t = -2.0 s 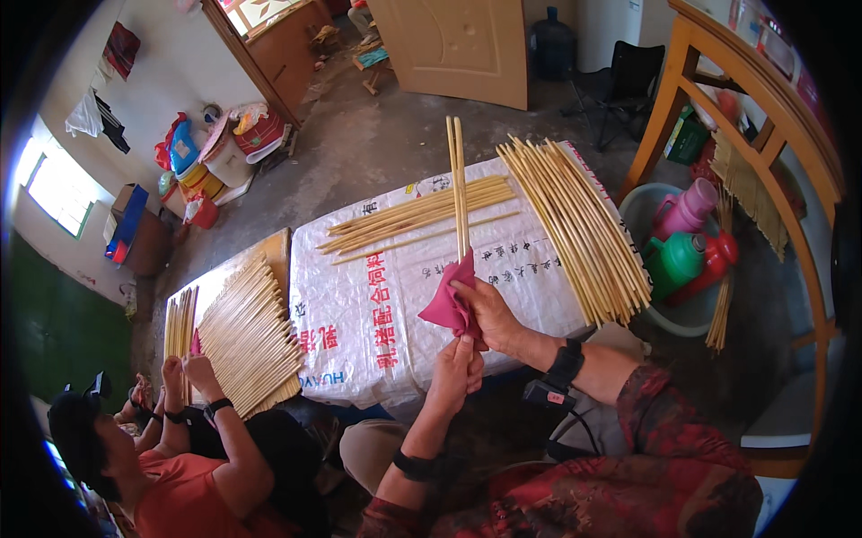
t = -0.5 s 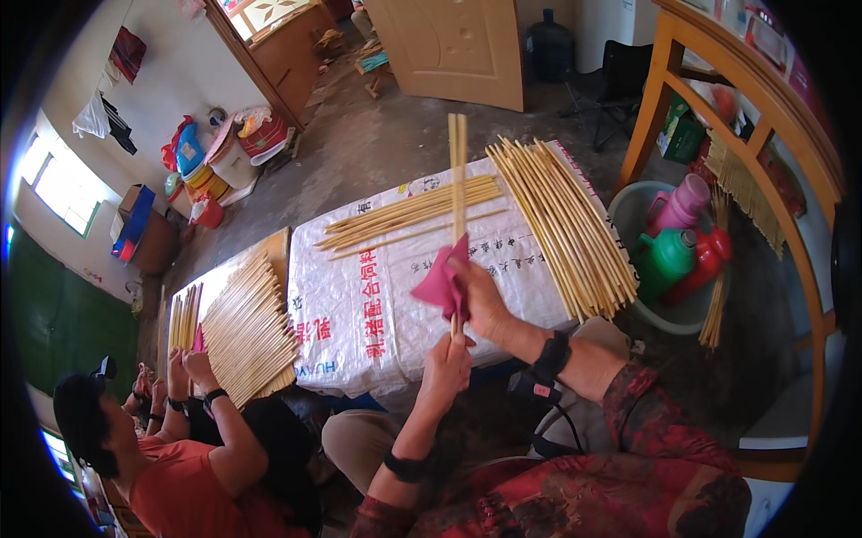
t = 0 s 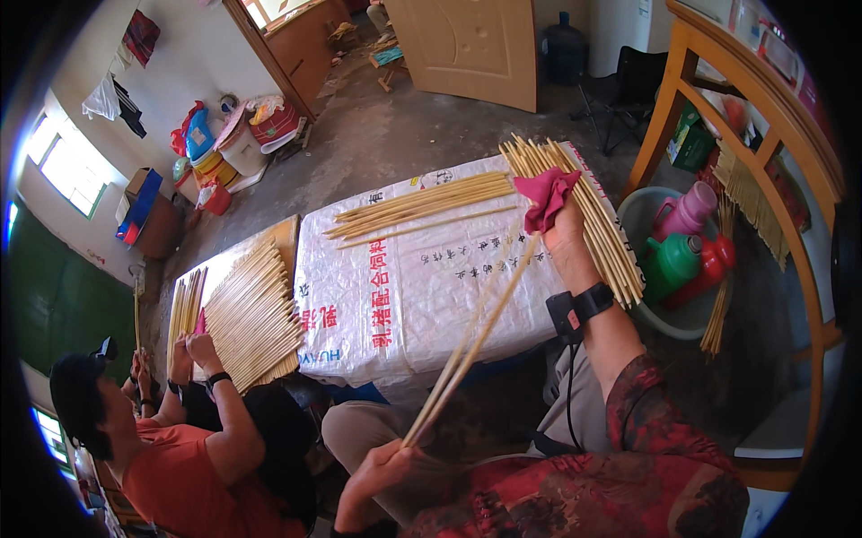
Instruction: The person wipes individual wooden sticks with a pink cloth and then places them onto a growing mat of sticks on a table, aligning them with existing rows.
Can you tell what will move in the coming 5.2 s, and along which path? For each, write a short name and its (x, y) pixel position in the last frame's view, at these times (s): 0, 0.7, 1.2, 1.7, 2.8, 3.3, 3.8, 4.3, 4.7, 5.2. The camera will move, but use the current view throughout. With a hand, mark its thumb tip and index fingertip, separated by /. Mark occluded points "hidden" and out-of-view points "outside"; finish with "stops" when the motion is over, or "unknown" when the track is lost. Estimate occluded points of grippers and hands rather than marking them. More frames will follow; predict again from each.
pink cloth: (544, 196) (442, 272) (451, 276) (496, 224) (449, 291) (539, 192) (468, 246) (450, 273) (416, 389) (422, 376)
pair of long wooden sticks: (463, 352) (452, 191) (465, 226) (482, 299) (450, 227) (494, 331) (472, 249) (450, 241) (354, 369) (287, 398)
left hand: (409, 449)/(419, 455) (434, 310)/(419, 293) (463, 328)/(468, 340) (442, 422)/(448, 430) (467, 334)/(474, 343) (443, 437)/(445, 446) (450, 374)/(462, 382) (441, 358)/(437, 342) (322, 361)/(350, 347) (203, 399)/(225, 392)
right hand: (560, 180)/(545, 178) (464, 257)/(443, 255) (462, 259)/(452, 268) (515, 204)/(503, 211) (464, 270)/(456, 277) (555, 176)/(543, 176) (495, 219)/(475, 218) (456, 262)/(444, 252) (417, 388)/(408, 377) (429, 382)/(426, 370)

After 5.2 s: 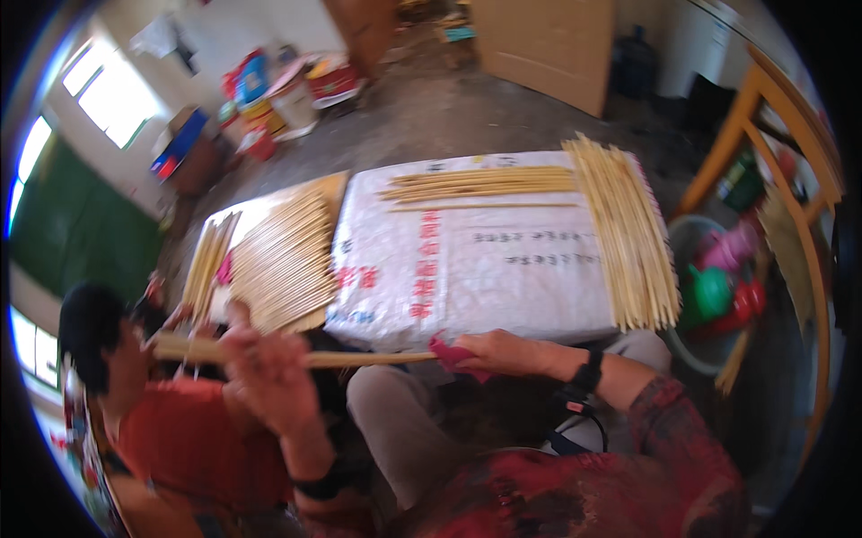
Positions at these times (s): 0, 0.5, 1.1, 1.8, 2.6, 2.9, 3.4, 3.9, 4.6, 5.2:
pink cloth: (457, 356) (449, 340) (490, 287) (526, 254) (494, 276) (498, 278) (502, 285) (572, 228) (529, 249) (509, 278)
pair of long wooden sticks: (317, 358) (351, 298) (509, 330) (527, 261) (482, 243) (500, 245) (512, 259) (542, 309) (444, 268) (481, 244)
left hand: (225, 347)/(252, 341) (247, 356)/(259, 366) (532, 395)/(543, 383) (514, 341)/(524, 339) (482, 311)/(487, 312) (498, 314)/(501, 316) (515, 327)/(522, 336) (509, 382)/(508, 389) (433, 342)/(448, 330) (479, 317)/(486, 319)
right hand: (462, 364)/(461, 351) (451, 320)/(442, 336) (491, 272)/(485, 280) (531, 245)/(524, 242) (523, 258)/(497, 258) (510, 278)/(494, 270) (507, 273)/(499, 273) (580, 205)/(571, 212) (549, 220)/(531, 219) (534, 253)/(506, 253)

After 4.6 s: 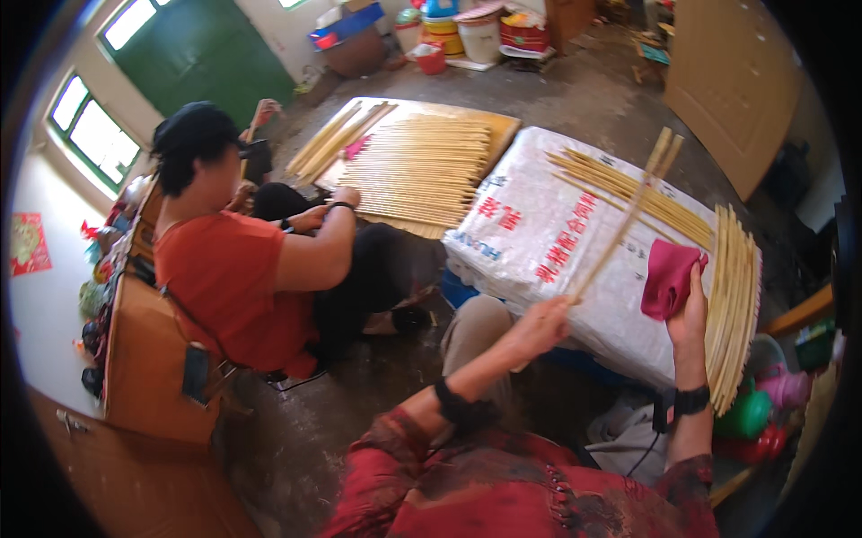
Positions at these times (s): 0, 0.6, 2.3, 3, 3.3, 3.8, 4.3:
pink cloth: (669, 278) (648, 290) (703, 282) (660, 282) (632, 282) (645, 279) (675, 275)
pair of long wooden sticks: (609, 249) (645, 248) (648, 229) (659, 189) (628, 179) (629, 201) (655, 242)
left hand: (566, 305)/(577, 304) (611, 307)/(613, 313) (588, 333)/(588, 326) (635, 276)/(625, 277) (624, 261)/(618, 259) (627, 267)/(623, 268) (635, 294)/(638, 302)
right hand: (698, 265)/(683, 255) (678, 283)/(657, 269) (728, 270)/(716, 255) (688, 273)/(672, 257) (651, 271)/(641, 262) (667, 272)/(661, 263) (675, 280)/(679, 268)

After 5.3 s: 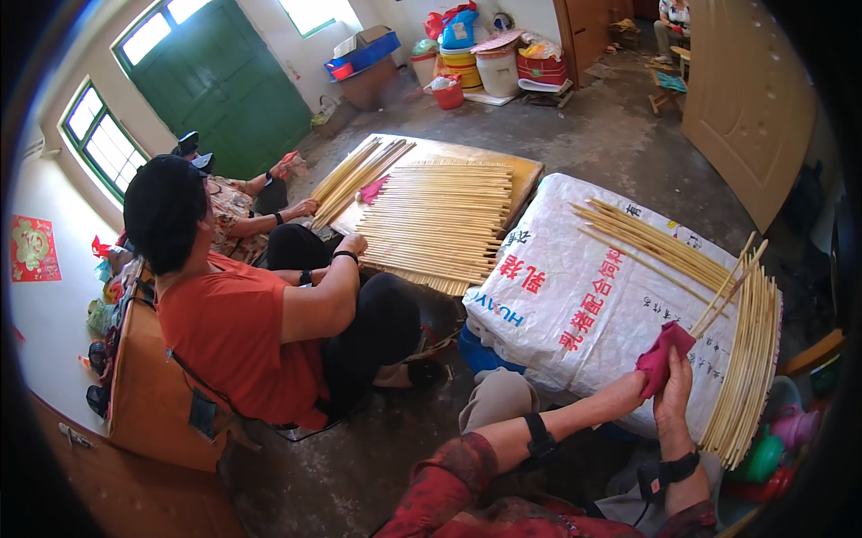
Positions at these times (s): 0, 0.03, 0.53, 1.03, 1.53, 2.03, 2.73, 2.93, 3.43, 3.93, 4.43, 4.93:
pink cloth: (664, 356) (667, 355) (695, 339) (667, 344) (657, 348) (663, 353) (670, 360) (669, 360) (668, 362) (673, 362) (681, 359) (675, 352)
pair of long wooden sticks: (692, 334) (696, 333) (701, 339) (687, 329) (680, 328) (687, 340) (703, 324) (703, 319) (704, 312) (710, 310) (716, 317) (708, 313)
left hand: (651, 387)/(646, 387) (656, 387)/(650, 387) (655, 384)/(646, 395) (649, 379)/(646, 379) (648, 373)/(646, 385) (645, 389)/(643, 383) (653, 394)/(653, 384) (652, 395)/(651, 383) (653, 400)/(650, 389) (654, 405)/(651, 390) (649, 393)/(651, 381) outside
right hand: (678, 345)/(670, 337) (682, 343)/(673, 338) (710, 329)/(699, 329) (681, 333)/(674, 325) (666, 346)/(663, 333) (677, 342)/(672, 331) (690, 343)/(677, 344) (690, 341)/(675, 347) (689, 337)/(676, 347) (697, 336)/(682, 351) (702, 327)/(690, 332) (700, 319)/(686, 330)

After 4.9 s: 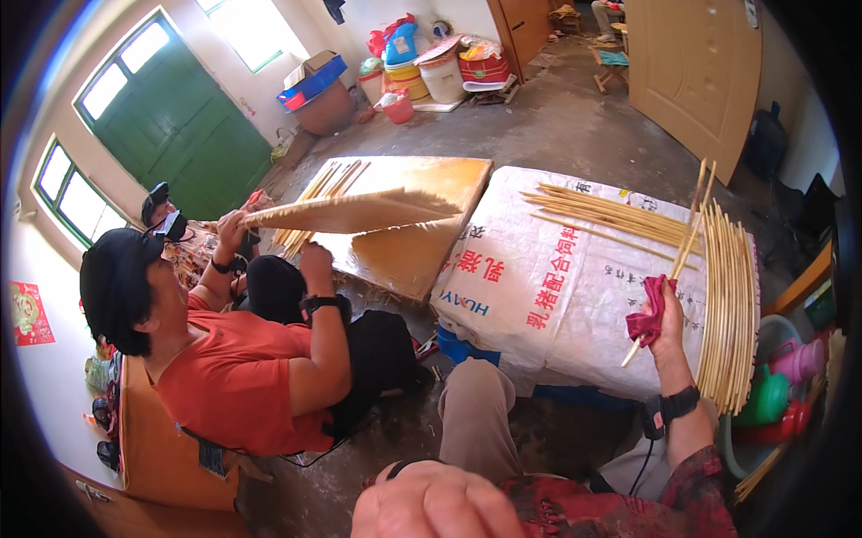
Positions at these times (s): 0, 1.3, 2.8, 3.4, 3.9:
left hand: outside outside (523, 330)/(523, 338) stops

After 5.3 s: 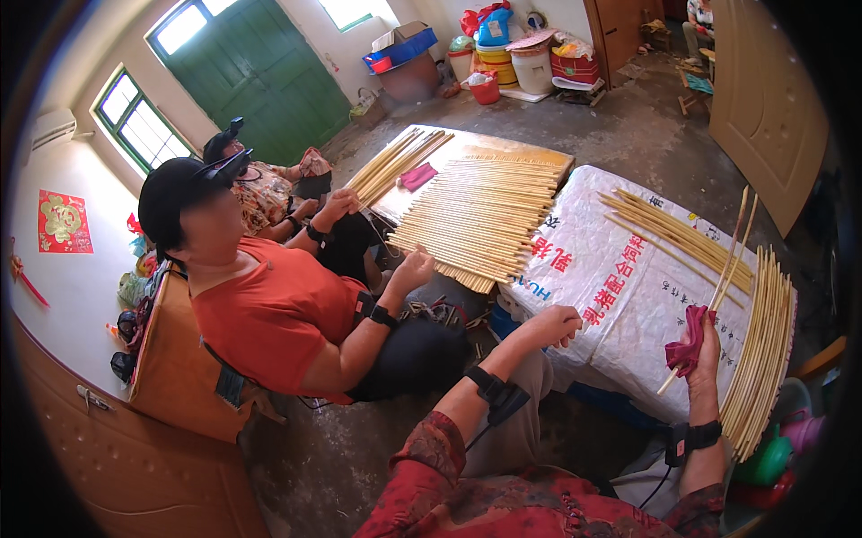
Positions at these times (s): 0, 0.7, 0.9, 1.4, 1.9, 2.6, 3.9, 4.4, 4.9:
pink cloth: (687, 342) (690, 345) (689, 344) (696, 347) (692, 343) (693, 344) (694, 344) (716, 330) (706, 327)
pair of long wooden sticks: (718, 296) (721, 300) (721, 300) (728, 303) (725, 299) (726, 301) (730, 305) (750, 302) (739, 297)
right hand: (707, 311)/(695, 318) (714, 311)/(699, 323) (711, 313)/(697, 323) (719, 318)/(704, 327) (713, 312)/(701, 321) (714, 313)/(703, 322) (720, 318)/(705, 325) (741, 308)/(729, 310) (733, 303)/(718, 310)

